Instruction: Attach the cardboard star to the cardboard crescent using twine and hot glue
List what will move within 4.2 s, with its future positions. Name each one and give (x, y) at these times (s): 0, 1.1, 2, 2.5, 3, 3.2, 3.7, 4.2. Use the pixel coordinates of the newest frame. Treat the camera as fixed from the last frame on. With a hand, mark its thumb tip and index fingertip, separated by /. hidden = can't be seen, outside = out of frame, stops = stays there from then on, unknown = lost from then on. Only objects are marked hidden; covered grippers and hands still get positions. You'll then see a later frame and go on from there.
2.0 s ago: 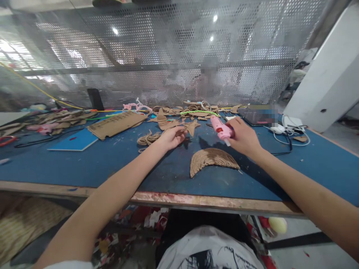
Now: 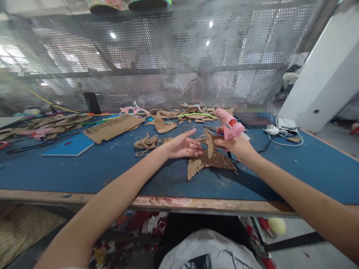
pink hot glue gun: (230, 125) (223, 132) (222, 133) (222, 134) (223, 132) (223, 132) (233, 121) (218, 141)
cardboard star: (209, 142) (200, 131) (201, 134) (198, 132) (198, 128) (198, 127) (192, 123) (199, 127)
left hand: (194, 130)/(200, 143) (193, 127)/(190, 126) (194, 127)/(192, 127) (191, 125)/(189, 124) (190, 124)/(189, 123) (190, 123)/(188, 122) (184, 121)/(182, 121) (191, 124)/(185, 121)
right hand: (213, 141)/(217, 132) (216, 137)/(227, 140) (216, 138)/(226, 140) (215, 139)/(227, 141) (216, 137)/(227, 140) (217, 137)/(227, 139) (223, 127)/(232, 130) (214, 145)/(214, 131)

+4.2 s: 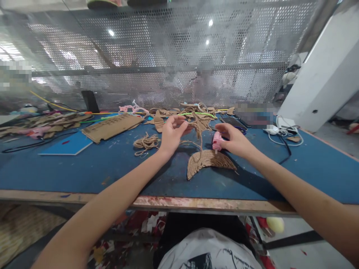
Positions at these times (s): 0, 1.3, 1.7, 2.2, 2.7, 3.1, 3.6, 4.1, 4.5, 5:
cardboard star: (199, 126) (203, 140) (204, 140) (203, 140) (203, 140) (208, 139) (210, 140) (208, 138) (204, 140) (200, 147)
left hand: (190, 123)/(185, 120) (194, 124)/(195, 127) (202, 134)/(201, 124) (200, 134)/(201, 126) (196, 132)/(202, 126) (201, 131)/(203, 128) (203, 134)/(202, 131) (197, 131)/(203, 126) (200, 130)/(201, 127) (201, 133)/(204, 130)
right hand: (214, 145)/(214, 130) (210, 139)/(217, 144) (211, 138)/(218, 144) (210, 140)/(217, 146) (211, 140)/(216, 146) (213, 133)/(223, 138) (213, 134)/(223, 140) (216, 135)/(224, 141) (211, 139)/(219, 144) (213, 141)/(217, 145)

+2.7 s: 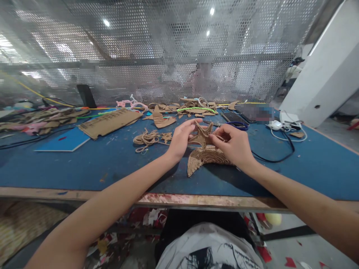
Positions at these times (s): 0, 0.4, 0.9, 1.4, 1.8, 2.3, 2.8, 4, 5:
cardboard star: (203, 135) (209, 135) (210, 136) (208, 133) (205, 135) (201, 143) (201, 146) (200, 146) (198, 142)
brown jute twine: (147, 138) (148, 139) (148, 139) (147, 138) (147, 138) (147, 138) (147, 139) (147, 139) (137, 140)
left hand: (197, 127)/(203, 122) (201, 126)/(204, 123) (204, 129)/(203, 126) (198, 126)/(204, 121) (201, 125)/(201, 122) (202, 129)/(205, 125) (205, 142)/(207, 127) (207, 147)/(209, 131) (199, 133)/(197, 129)
right hand: (211, 136)/(217, 142) (214, 128)/(225, 134) (215, 130)/(224, 135) (217, 130)/(225, 136) (212, 135)/(221, 140) (214, 137)/(219, 141) (213, 140)/(218, 143) (210, 144)/(214, 140) (217, 131)/(220, 125)

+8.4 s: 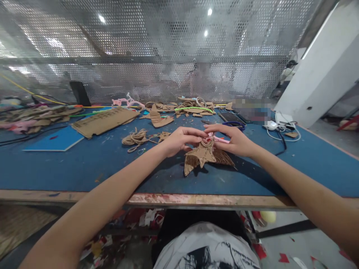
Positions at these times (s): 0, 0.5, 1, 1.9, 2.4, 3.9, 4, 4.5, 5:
cardboard star: (203, 153) (202, 150) (212, 153) (208, 151) (208, 150) (204, 148) (204, 148) (205, 147) (201, 148)
left hand: (203, 141)/(207, 137) (204, 134)/(206, 135) (202, 132)/(205, 135) (206, 141)/(204, 136) (210, 137)/(207, 132) (207, 132)/(204, 129) (206, 132)/(203, 129) (206, 133)/(204, 129) (203, 135)/(202, 130)
right hand: (213, 144)/(204, 134) (212, 136)/(211, 138) (209, 137)/(209, 139) (211, 141)/(209, 143) (211, 139)/(209, 142) (221, 124)/(219, 132) (219, 125)/(218, 135) (217, 127)/(211, 129) (210, 141)/(206, 144)

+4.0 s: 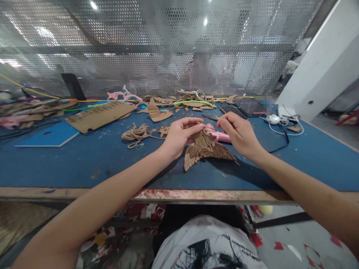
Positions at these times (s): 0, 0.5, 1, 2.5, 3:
right hand: (221, 119)/(219, 129) (219, 120)/(211, 123) (210, 136)/(207, 138) (211, 134)/(212, 135) (212, 136)/(210, 137)

